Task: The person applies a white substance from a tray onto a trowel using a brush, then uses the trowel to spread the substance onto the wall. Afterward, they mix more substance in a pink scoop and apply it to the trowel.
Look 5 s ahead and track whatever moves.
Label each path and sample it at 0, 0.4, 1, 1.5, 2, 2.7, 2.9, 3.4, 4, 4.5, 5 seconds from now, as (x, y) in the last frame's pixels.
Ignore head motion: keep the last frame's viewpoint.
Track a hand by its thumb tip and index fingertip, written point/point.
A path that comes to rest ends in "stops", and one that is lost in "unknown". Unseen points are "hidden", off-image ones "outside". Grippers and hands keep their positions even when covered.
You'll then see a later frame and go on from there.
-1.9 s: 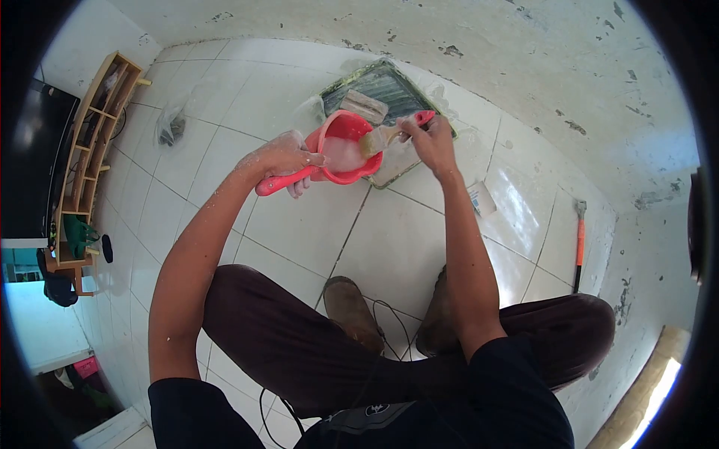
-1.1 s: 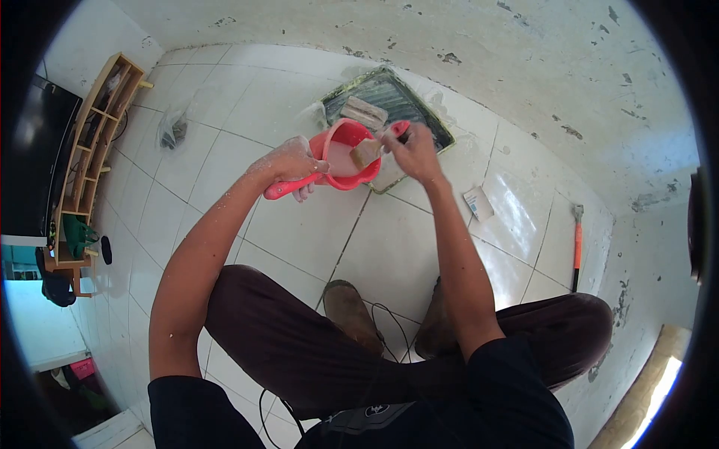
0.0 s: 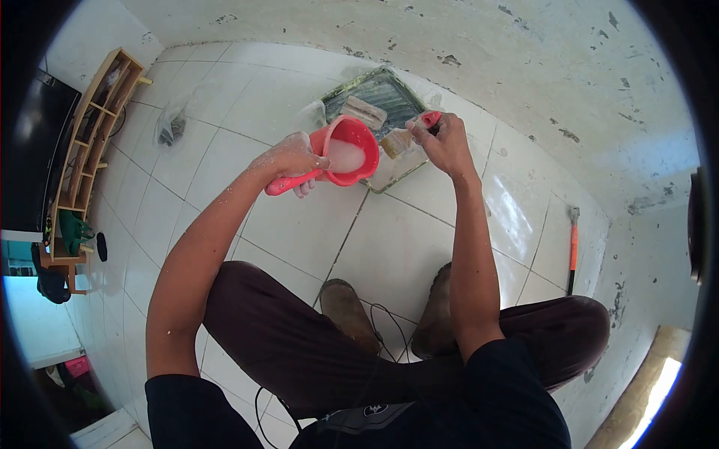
pink plastic scoop: (343, 153) (354, 153) (338, 144) (340, 143) (346, 143) (350, 145) (352, 144) (344, 136) (346, 136) (351, 138) (346, 133)
paintbrush with red-tipped handle: (409, 134) (381, 150) (410, 135) (389, 167) (392, 169) (397, 127) (380, 148) (412, 129) (400, 124) (398, 131) (420, 122)
left hand: (331, 164)/(314, 175) (337, 163)/(320, 175) (324, 154)/(311, 165) (323, 156)/(308, 167) (329, 156)/(313, 167) (336, 158)/(318, 167) (340, 158)/(322, 168) (331, 152)/(318, 163) (332, 151)/(321, 162) (336, 153)/(323, 165) (332, 149)/(318, 161)
right hand: (411, 125)/(425, 136) (383, 141)/(386, 150) (419, 122)/(422, 133) (389, 160)/(398, 164) (401, 160)/(403, 158) (410, 114)/(412, 128) (382, 138)/(382, 146) (424, 113)/(423, 123) (407, 115)/(412, 127) (412, 120)/(409, 127) (426, 110)/(435, 124)

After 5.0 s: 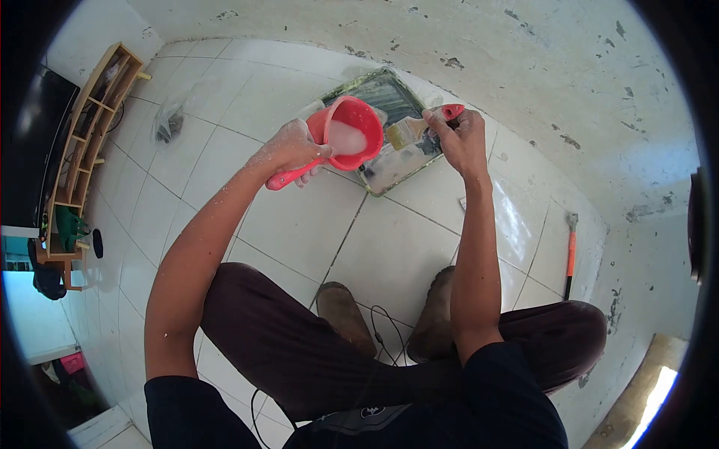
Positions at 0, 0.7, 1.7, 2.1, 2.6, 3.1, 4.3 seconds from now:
pink plastic scoop: (346, 136) (338, 158) (322, 225) stops
paintbrush with red-tipped handle: (422, 126) (376, 148) (347, 209) stops
clear plastic bag of white powder: (310, 110) (310, 110) (304, 135) (303, 141) (299, 141) (295, 153) (298, 150)
left hand: (332, 152)/(317, 164) (318, 178)/(296, 195) (306, 249)/(299, 260) (304, 244)/(298, 257) (299, 160)/(292, 148) (300, 168)/(300, 149) (304, 171)/(294, 144)
right hand: (429, 114)/(437, 129) (380, 131)/(390, 141) (296, 157)/(296, 158) (303, 169)/(308, 169) (307, 165)/(305, 162) (311, 167)/(313, 166) (308, 162)/(311, 158)

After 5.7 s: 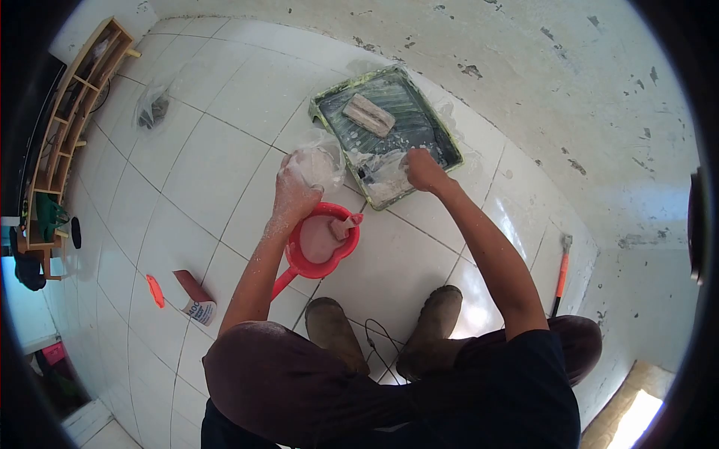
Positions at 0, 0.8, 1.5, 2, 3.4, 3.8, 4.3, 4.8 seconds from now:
clear plastic bag of white powder: (318, 165) (318, 165) (316, 164) (314, 166) (317, 164) (346, 167) (331, 169) (336, 169)
left hand: (313, 185)/(302, 150) (314, 186)/(303, 153) (313, 187)/(303, 152) (309, 187)/(300, 153) (308, 186)/(298, 152) (328, 190)/(328, 155) (307, 186)/(299, 151) (312, 194)/(315, 164)
right hand: (410, 168)/(408, 161) (409, 164)/(404, 161) (399, 170)/(408, 161) (326, 159)/(327, 153) (313, 178)/(318, 165) (361, 194)/(369, 181) (379, 184)/(387, 174) (394, 168)/(398, 160)

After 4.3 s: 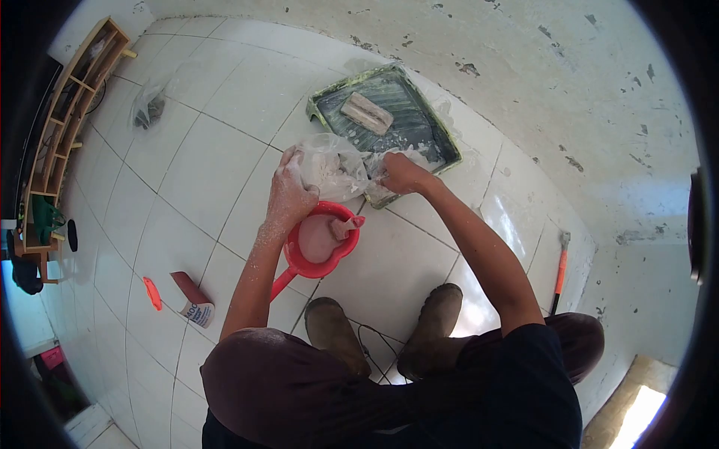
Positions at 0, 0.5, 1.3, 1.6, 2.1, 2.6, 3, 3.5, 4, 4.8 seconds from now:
clear plastic bag of white powder: (330, 167) (336, 167) (345, 169) (344, 169) (328, 151) (323, 149) (322, 146) (330, 162) stops
left hand: (306, 184)/(298, 149) (312, 192)/(315, 162) (329, 159)/(340, 140) (341, 108)/(349, 98) (301, 163)/(304, 154) (296, 143)/(298, 143) (292, 143)/(293, 144) (295, 144)/(293, 130) (298, 140)/(297, 133) (297, 144)/(298, 136)
right hand: (378, 182)/(386, 172) (393, 166)/(397, 158) (406, 165)/(405, 157) (403, 156)/(402, 151) (318, 168)/(317, 168) (322, 178)/(319, 174) (319, 177)/(318, 175) (349, 173)/(355, 162) (417, 164)/(420, 154) (399, 165)/(402, 159)

